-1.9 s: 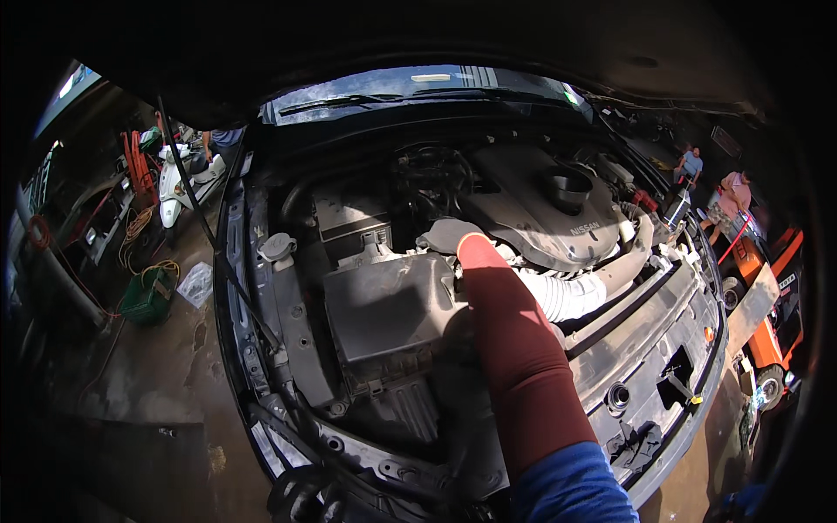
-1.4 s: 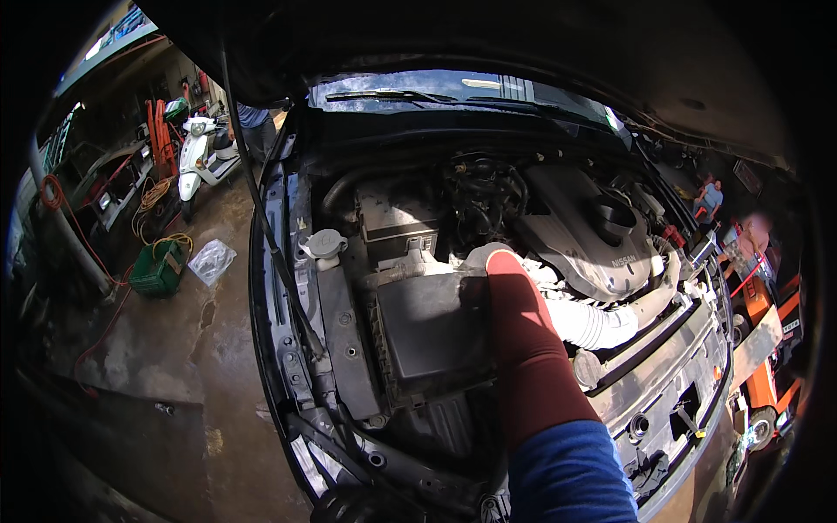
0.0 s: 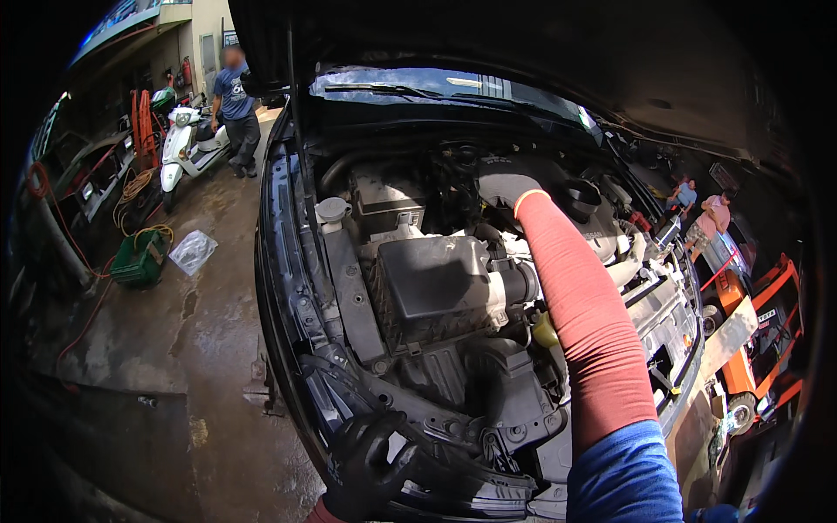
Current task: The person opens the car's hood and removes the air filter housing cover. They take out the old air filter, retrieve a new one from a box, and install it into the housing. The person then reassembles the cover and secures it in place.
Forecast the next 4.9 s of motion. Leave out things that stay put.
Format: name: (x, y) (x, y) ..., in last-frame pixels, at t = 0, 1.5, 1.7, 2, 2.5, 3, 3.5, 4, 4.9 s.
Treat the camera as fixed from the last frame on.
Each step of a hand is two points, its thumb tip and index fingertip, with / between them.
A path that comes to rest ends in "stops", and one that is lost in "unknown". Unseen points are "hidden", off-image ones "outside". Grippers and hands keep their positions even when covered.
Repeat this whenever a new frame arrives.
oil dipstick with yellow handle: hidden hidden hidden outside outside (294, 515) (337, 500) (328, 501) outside
left hand: (412, 446)/(399, 418) outside outside/(248, 522) (207, 516)/(227, 505) (239, 518)/(240, 510) (253, 507)/(257, 501) (278, 517)/(285, 508) (270, 516)/(275, 512) (204, 505)/(220, 500)

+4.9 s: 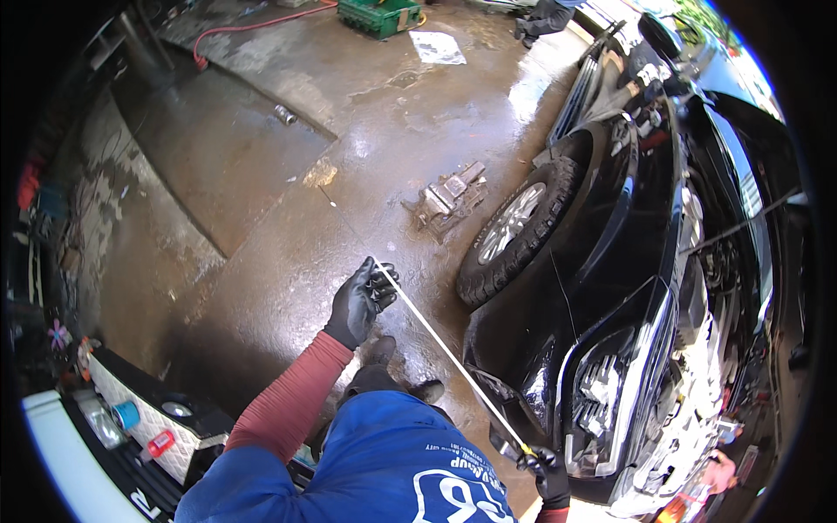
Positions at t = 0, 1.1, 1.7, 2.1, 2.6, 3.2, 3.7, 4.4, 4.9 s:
oil dipstick with yellow handle: (451, 356) hidden (430, 359) (335, 336) (321, 321) (317, 328) (360, 356) (497, 391) (559, 317)
dark grey rag: hidden (662, 468) (403, 383) (275, 317) (251, 277) (213, 268) (223, 274) (247, 394) (317, 466)
left hand: (365, 260)/(390, 269) (652, 483)/(657, 485) (402, 380)/(418, 343) (250, 309)/(263, 300) (246, 270)/(248, 263) (211, 258)/(211, 254) (208, 265)/(221, 267) (228, 391)/(250, 385) (305, 468)/(307, 456)
right hand: (528, 458)/(523, 451) (468, 400)/(467, 386) (469, 406)/(462, 395) (439, 401)/(430, 391) (443, 388)/(437, 379) (511, 416)/(508, 400) (596, 427)/(589, 407) (692, 438)/(692, 417) (681, 377)/(681, 353)

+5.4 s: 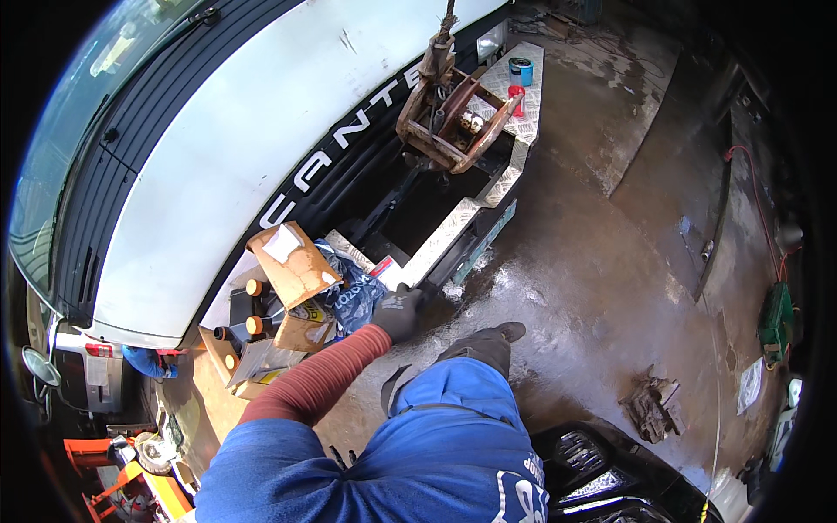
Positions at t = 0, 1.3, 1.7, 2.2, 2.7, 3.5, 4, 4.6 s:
left hand: (422, 316)/(422, 300) (758, 388)/(769, 380) unknown

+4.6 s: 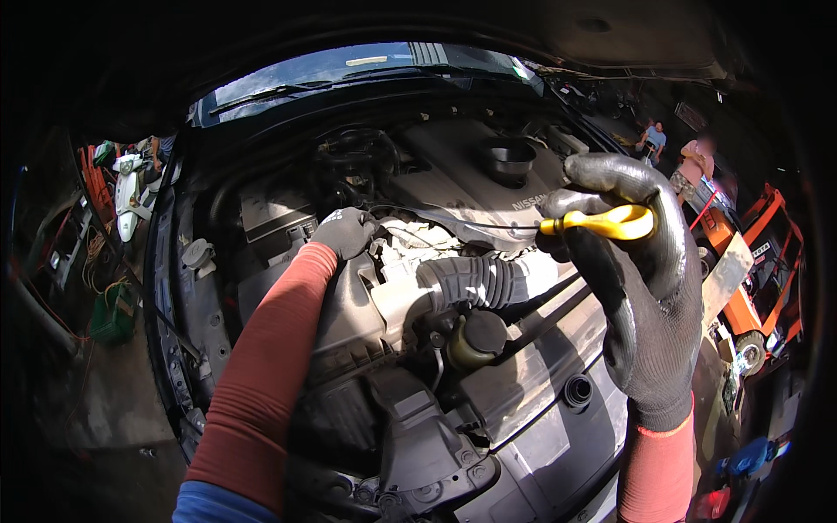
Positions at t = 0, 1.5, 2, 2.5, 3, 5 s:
oil dipstick with yellow handle: (484, 226) (361, 213) hidden hidden hidden hidden
left hand: (372, 225)/(369, 228) (366, 222)/(350, 224) (359, 233)/(354, 228) (381, 239)/(366, 238) (379, 236)/(367, 235) (358, 219)/(349, 218)
right hand: (584, 231)/(576, 171) (584, 396)/(601, 357) (606, 418)/(621, 392) (599, 420)/(612, 396) (598, 424)/(609, 399) (575, 425)/(591, 404)

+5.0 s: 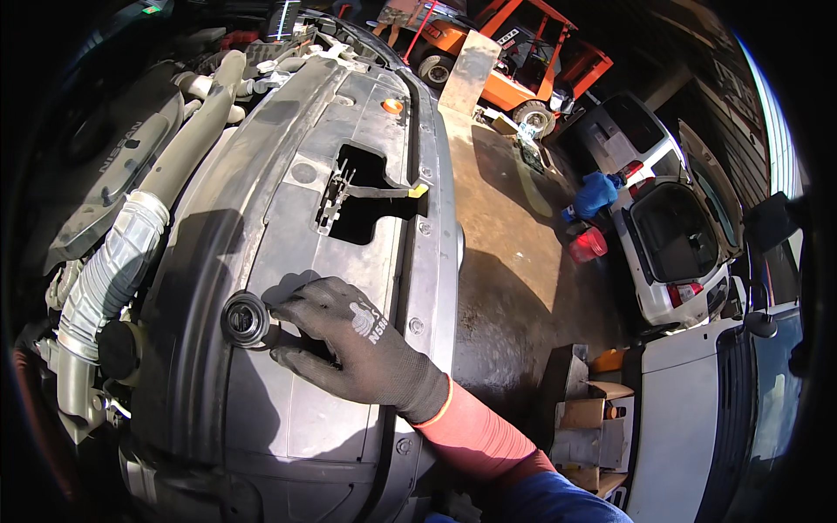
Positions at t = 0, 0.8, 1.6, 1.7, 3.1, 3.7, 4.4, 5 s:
orange bottle cap: (392, 106) (392, 106) (392, 106) (392, 106) (392, 106) (392, 106) (398, 103) (433, 133)
left hand: (51, 304)/(48, 310) (45, 306)/(42, 316) outside outside outside (393, 513)/outside (441, 134)/(411, 141) (452, 134)/(418, 136)
right hand: (284, 358)/(281, 318) (287, 360)/(281, 316) (297, 331)/(287, 302) (305, 336)/(292, 308) (427, 172)/(425, 151) (401, 158)/(397, 136) (414, 108)/(392, 97) (284, 9)/outside

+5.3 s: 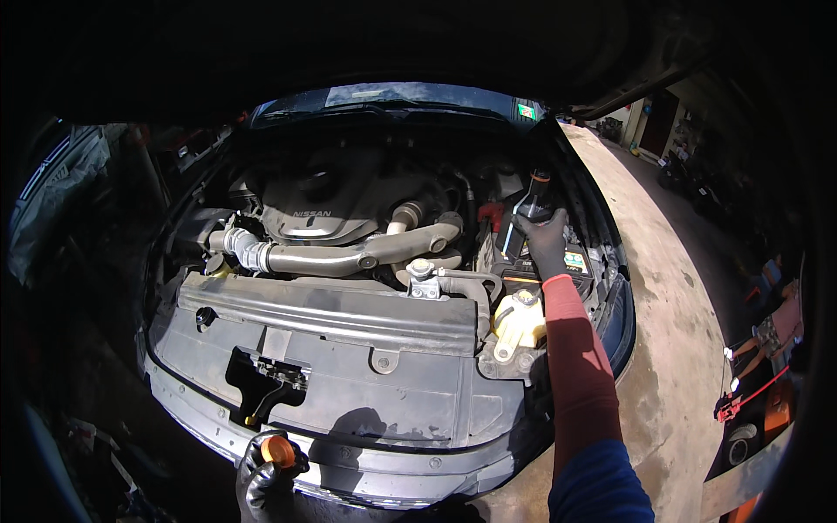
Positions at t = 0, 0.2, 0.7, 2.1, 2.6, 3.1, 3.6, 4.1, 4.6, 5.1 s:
orange bottle cap: (277, 451) (281, 416) (347, 377) outside (535, 398) (534, 168) hidden hidden hidden hidden
black motor oil bottle: (526, 220) (519, 220) (396, 386) outside (488, 412) (523, 215) (522, 230) stops
left hand: (264, 463)/(275, 436) (288, 436)/(274, 394) (365, 408)/(321, 369) outside (496, 486)/(524, 363) outside outside (229, 498)/(226, 495) (167, 470)/(167, 465) (152, 406)/(149, 400)
right hand: (513, 220)/(547, 208) (506, 223)/(550, 190) (397, 434)/(413, 344) outside/(338, 521) (526, 455)/(493, 348) (511, 215)/(540, 211) (516, 196)/(562, 189) (265, 434)/(261, 410) (125, 353)/(119, 339) (79, 312)/(75, 306)

